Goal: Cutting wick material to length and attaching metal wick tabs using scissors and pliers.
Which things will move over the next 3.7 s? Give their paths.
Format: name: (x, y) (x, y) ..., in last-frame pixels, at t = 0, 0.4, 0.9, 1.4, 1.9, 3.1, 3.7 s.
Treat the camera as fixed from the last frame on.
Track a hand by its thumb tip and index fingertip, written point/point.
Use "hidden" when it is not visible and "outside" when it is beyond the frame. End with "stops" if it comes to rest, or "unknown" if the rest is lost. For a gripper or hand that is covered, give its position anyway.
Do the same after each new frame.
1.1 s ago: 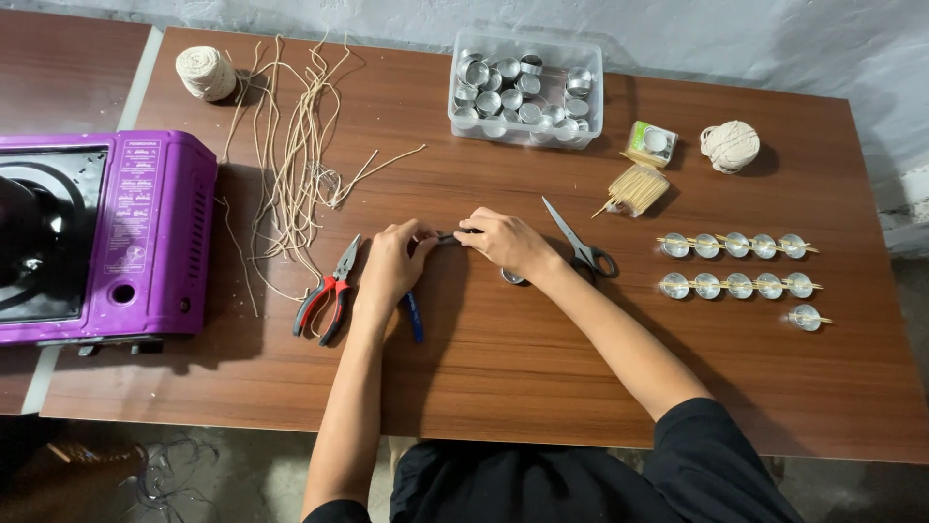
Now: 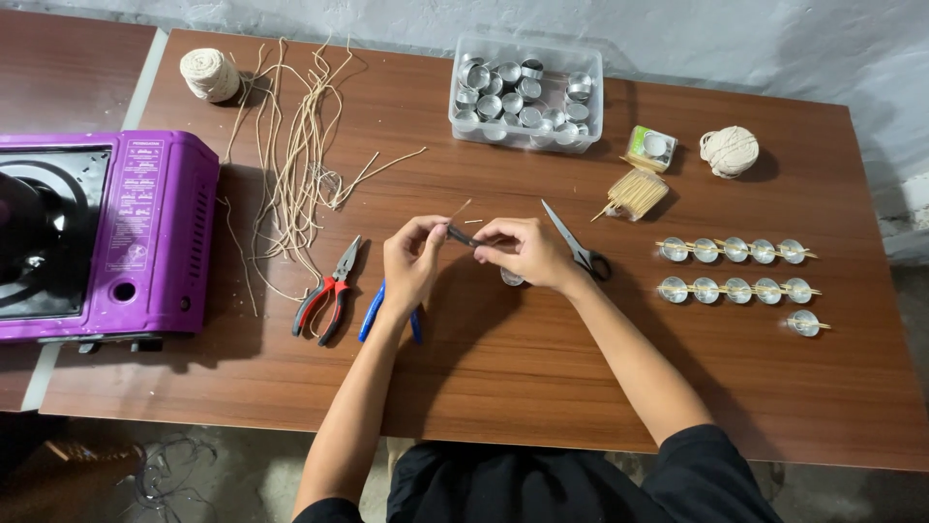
small clear bag of metal wick tabs: (460, 235) (465, 227) (471, 226) (471, 228) (467, 232) (466, 255) (384, 252)
left hand: (444, 224)/(450, 220) (446, 224)/(447, 212) (456, 229)/(460, 214) (456, 230)/(457, 219) (434, 220)/(443, 227) (471, 253)/(471, 250) (399, 257)/(391, 243)
right hand: (477, 253)/(472, 244) (488, 224)/(476, 221) (493, 220)/(492, 218) (489, 225)/(484, 221) (490, 227)/(485, 221) (477, 244)/(467, 244) (383, 351)/(382, 320)

